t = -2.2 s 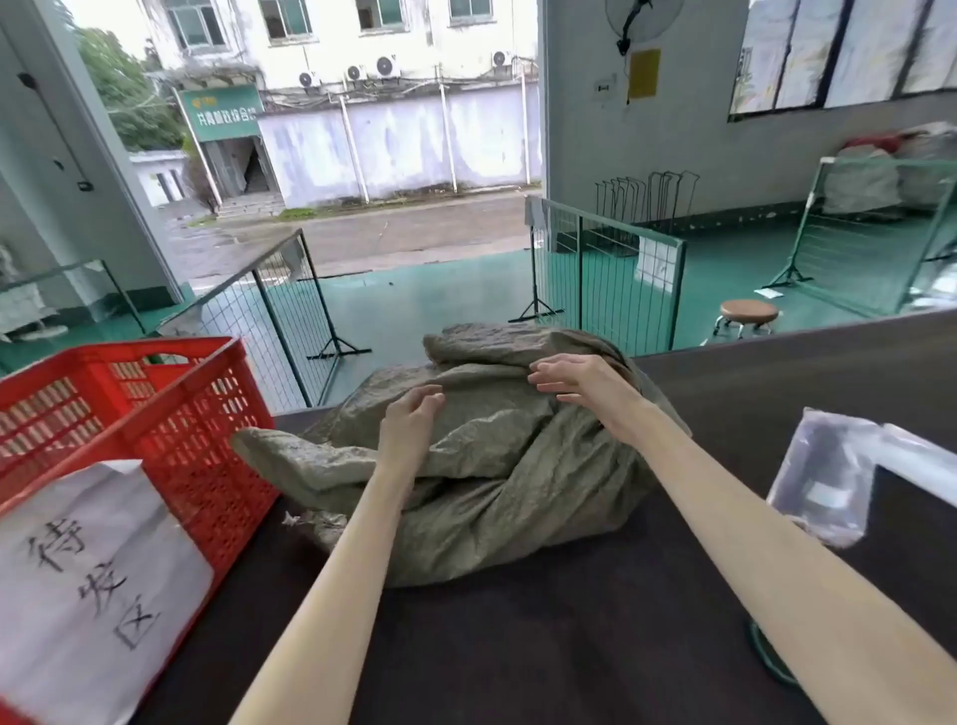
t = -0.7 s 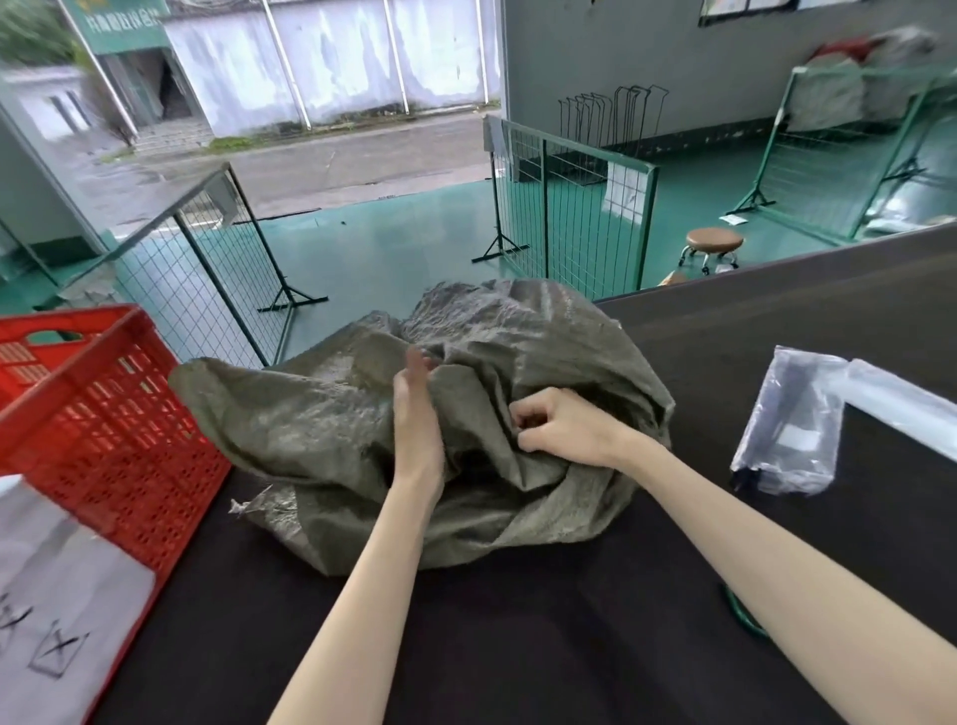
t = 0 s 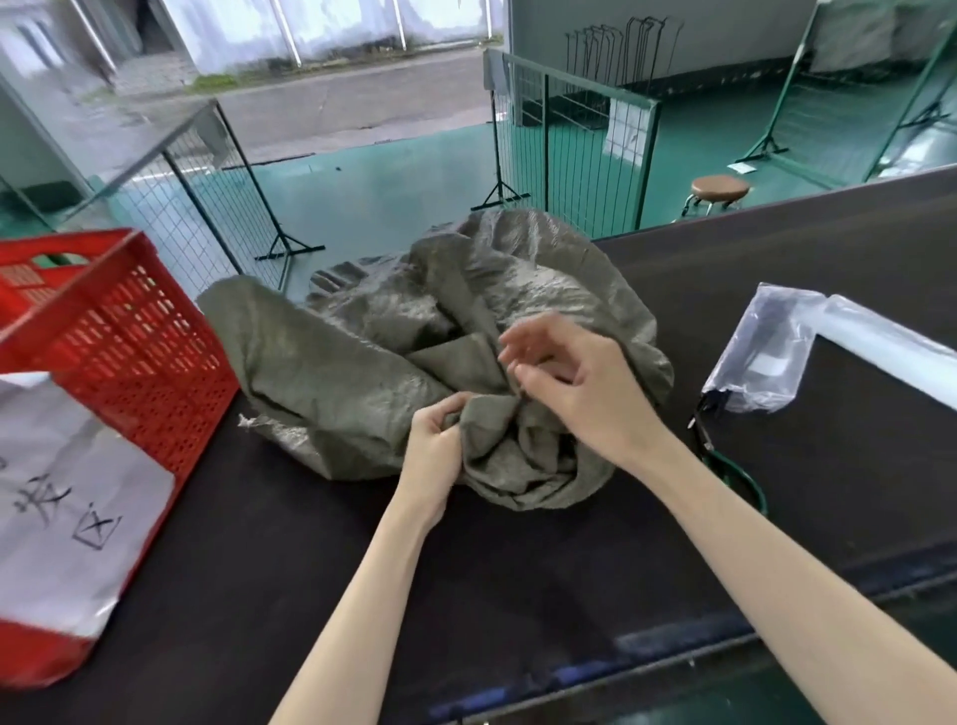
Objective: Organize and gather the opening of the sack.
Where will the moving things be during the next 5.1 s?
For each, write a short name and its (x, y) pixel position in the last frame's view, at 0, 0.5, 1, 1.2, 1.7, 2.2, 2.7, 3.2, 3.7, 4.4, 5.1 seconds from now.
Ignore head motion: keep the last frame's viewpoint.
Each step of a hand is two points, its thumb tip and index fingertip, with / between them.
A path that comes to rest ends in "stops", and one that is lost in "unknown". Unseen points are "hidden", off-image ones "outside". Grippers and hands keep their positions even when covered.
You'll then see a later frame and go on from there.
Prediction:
gray-green woven sack: (449, 359) (464, 415) (461, 419) (460, 422) (491, 425) (484, 428) (478, 429) (470, 424) (468, 400) (465, 380) (470, 381)
left hand: (493, 421)/(509, 407) (499, 576)/(545, 594) (516, 575)/(542, 585) (436, 499)/(456, 516) (482, 445)/(381, 434) (472, 540)/(508, 505) (505, 577)/(518, 576) (403, 425)/(398, 460) (438, 363)/(482, 371) (453, 356)/(479, 366) (466, 344)/(470, 378)
right hand: (517, 371)/(501, 347) (480, 477)/(487, 472) (507, 489)/(499, 461) (537, 472)/(512, 460) (579, 561)/(556, 567) (629, 366)/(618, 342) (513, 461)/(521, 379) (533, 463)/(546, 452) (461, 349)/(503, 305) (480, 420)/(486, 381) (484, 423)/(472, 401)

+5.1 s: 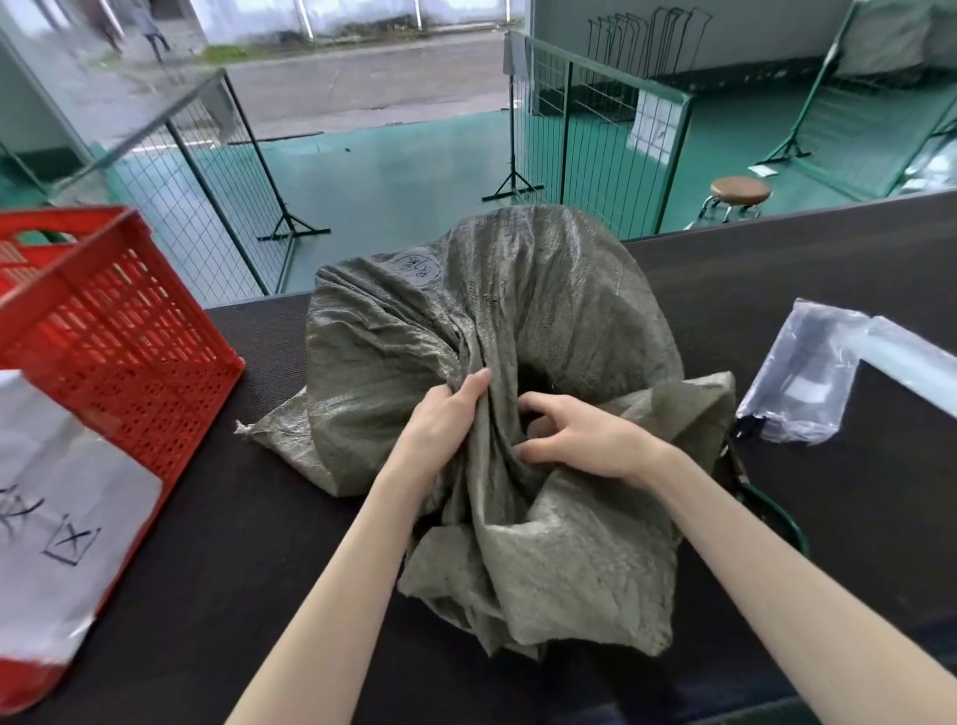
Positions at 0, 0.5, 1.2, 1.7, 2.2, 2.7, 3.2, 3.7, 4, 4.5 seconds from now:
gray-green woven sack: (496, 404) (496, 410) (510, 431) (500, 429) (496, 424) (504, 429) (500, 423) (506, 424) (509, 428) (498, 430)
left hand: (496, 363)/(493, 397) (479, 396)/(488, 396) (501, 342)/(543, 377) (500, 373)/(505, 373) (531, 379)/(524, 375) (510, 371)/(537, 398) (517, 355)/(557, 392) (526, 392)/(518, 389) (543, 379)/(541, 378) (535, 378)/(567, 422)
right hand: (512, 455)/(498, 427) (549, 410)/(539, 407) (489, 526)/(481, 530) (529, 446)/(522, 458) (535, 445)/(551, 422) (547, 415)/(547, 382) (522, 449)/(515, 438) (608, 427)/(601, 414) (577, 468)/(579, 463) (520, 451)/(499, 440)

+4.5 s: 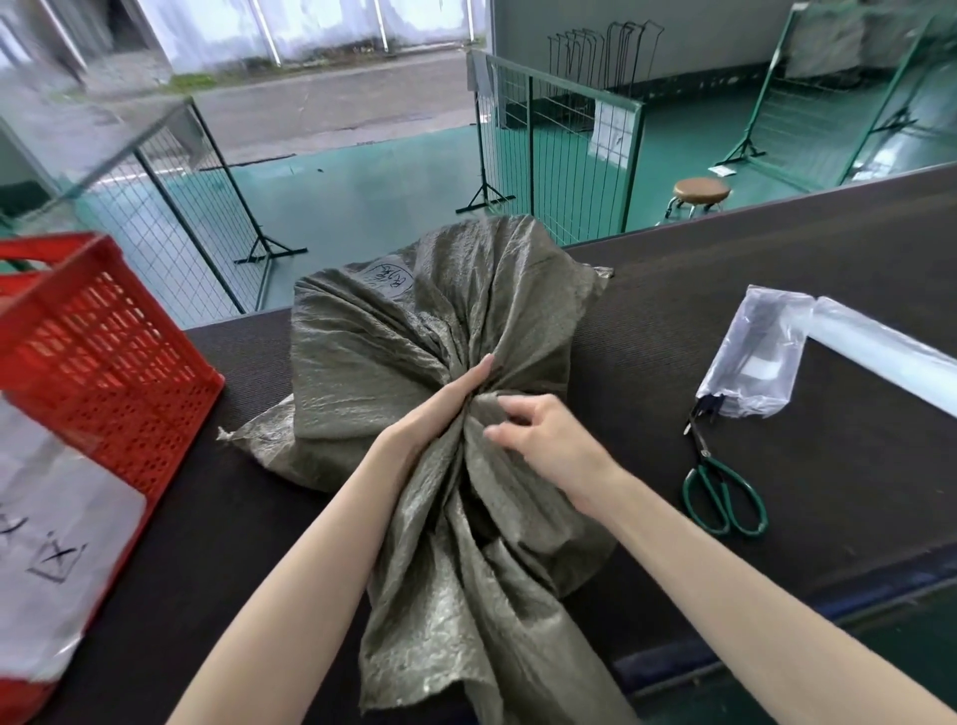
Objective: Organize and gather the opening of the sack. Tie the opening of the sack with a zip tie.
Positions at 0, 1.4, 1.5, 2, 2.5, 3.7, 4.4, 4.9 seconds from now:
black zip tie: hidden hidden hidden hidden hidden hidden (698, 416) (641, 356)
left hand: (498, 366)/(528, 405) (484, 405)/(476, 406) (483, 401)/(456, 411) (469, 394)/(514, 423) (502, 424)/(513, 426) (495, 441)/(485, 432) (497, 439)/(492, 434) (497, 441)/(496, 434)
right hand: (483, 432)/(464, 423) (545, 428)/(533, 438) (530, 432)/(507, 448) (491, 443)/(493, 430) (515, 485)/(501, 444) (720, 417)/(703, 413) (694, 413)/(705, 413) (623, 359)/(630, 362)

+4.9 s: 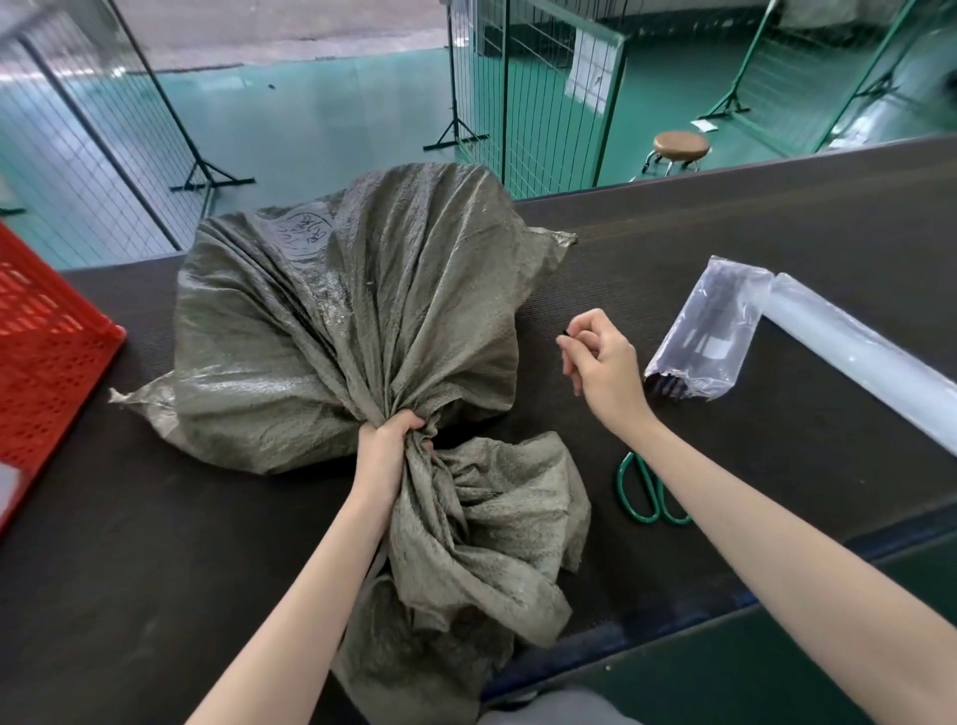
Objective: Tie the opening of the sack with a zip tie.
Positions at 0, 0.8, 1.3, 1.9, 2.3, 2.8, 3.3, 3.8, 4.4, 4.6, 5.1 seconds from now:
gray-green woven sack: (392, 401) (400, 414) (386, 413) (386, 415) (386, 415) (386, 415) (386, 415) (383, 388) (386, 339) (390, 331) (395, 332)
black zip tie: (583, 336) (629, 425) (552, 421) (465, 417) (342, 430) (340, 445) (316, 415) (312, 336) (345, 229) (363, 240) (385, 267)
left hand: (420, 424)/(421, 415) (408, 413)/(419, 413) (386, 467)/(398, 468) (299, 447)/(291, 446) (176, 458)/(173, 454) (246, 438)/(267, 420) (271, 395)/(284, 398) (307, 299)/(311, 317) (351, 240)/(361, 258) (363, 257)/(367, 281) (369, 276)/(382, 290)
right hand: (564, 339)/(570, 343) (490, 418)/(478, 419) (425, 431)/(428, 422) (483, 419)/(478, 418) (504, 397)/(503, 396) (458, 388)/(458, 384) (447, 353)/(445, 346) (418, 286)/(418, 286) (412, 257)/(417, 268) (412, 242)/(410, 253) (415, 240)/(424, 253)

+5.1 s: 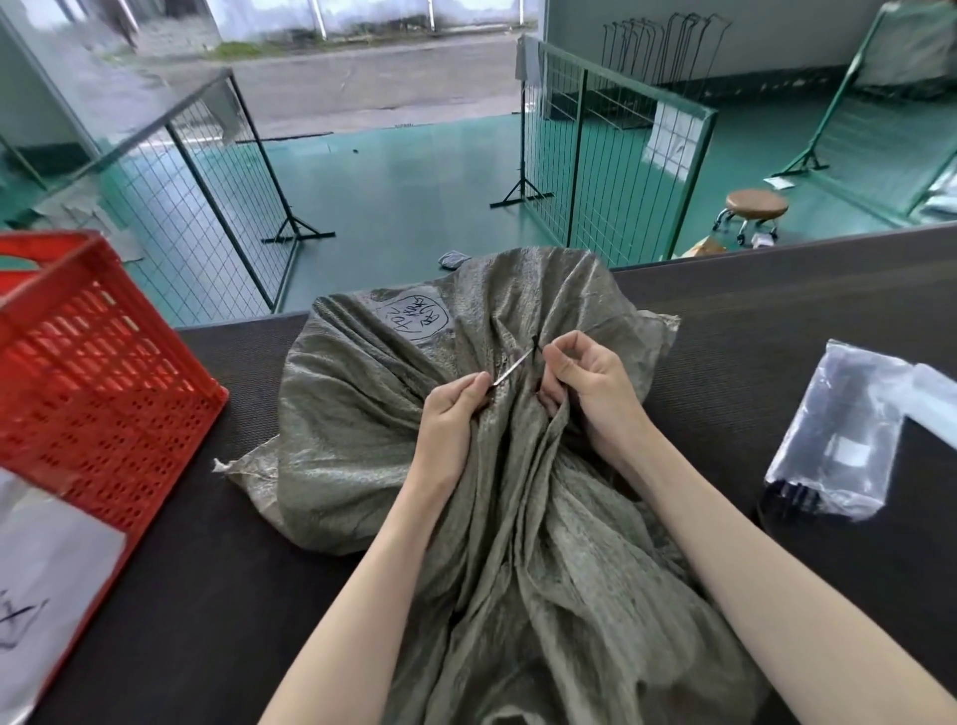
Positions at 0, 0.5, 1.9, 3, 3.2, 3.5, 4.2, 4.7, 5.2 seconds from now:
gray-green woven sack: (508, 433) (509, 437) (518, 449) (518, 449) (518, 449) (518, 449) (491, 459) (496, 461) (497, 477)
black zip tie: (508, 371) (509, 373) (511, 382) (542, 375) (547, 372) (541, 376) (557, 344) (550, 334) (493, 376)
left hand: (489, 376)/(506, 396) (490, 380)/(513, 399) (500, 380)/(528, 403) (541, 378)/(537, 364) (547, 375)/(544, 368) (537, 367)/(532, 371) (485, 407)/(485, 414) (489, 416)/(490, 421) (486, 421)/(491, 423)
right hand: (543, 345)/(551, 358) (542, 352)/(550, 361) (515, 382)/(526, 385) (546, 325)/(583, 365) (552, 327)/(591, 367) (557, 315)/(578, 363) (676, 244)/(674, 289) (661, 215)/(660, 267) (703, 363)/(696, 381)

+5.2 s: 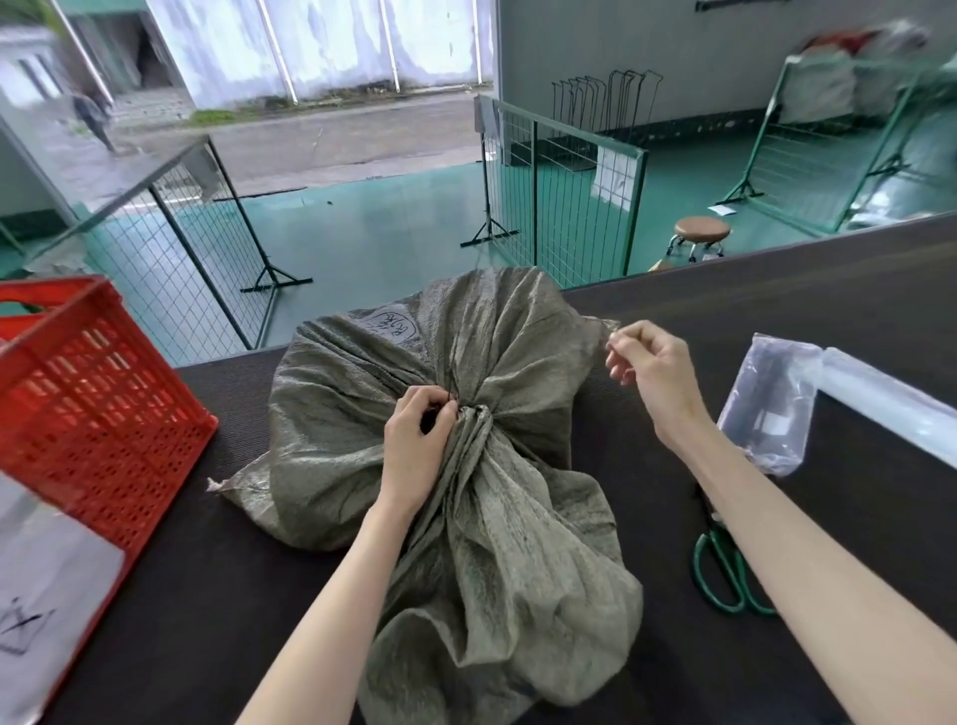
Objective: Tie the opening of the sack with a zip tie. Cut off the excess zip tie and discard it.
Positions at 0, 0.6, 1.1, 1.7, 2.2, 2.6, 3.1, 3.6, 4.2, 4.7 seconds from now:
gray-green woven sack: (461, 448) (462, 464) (456, 468) (458, 471) (437, 472) stops
black zip tie: (453, 366) (449, 328) (435, 327) (438, 330) (394, 387) (350, 430) (392, 408) (321, 401) (315, 403) (316, 433)
green-handled scissors: (724, 553) (724, 553) (736, 560) (726, 555) (651, 452) (530, 471) (480, 538) (468, 545) (461, 504) (458, 519)
left hand: (450, 405)/(454, 406) (447, 417)/(453, 417) (446, 427)/(450, 424) (444, 425)/(449, 430) (431, 405)/(444, 427) (420, 416)/(435, 428) (378, 399)/(395, 411) (363, 394)/(374, 411) (364, 393)/(379, 413) (359, 417)/(375, 429)
right hand: (616, 339)/(610, 352) (699, 518)/(700, 514) (733, 599)/(749, 575) (717, 584)/(738, 542) (628, 471)/(647, 399) (504, 478)/(508, 407) (506, 443)/(454, 485) (510, 447)/(443, 496) (490, 434)/(436, 471) (459, 463)/(437, 483)

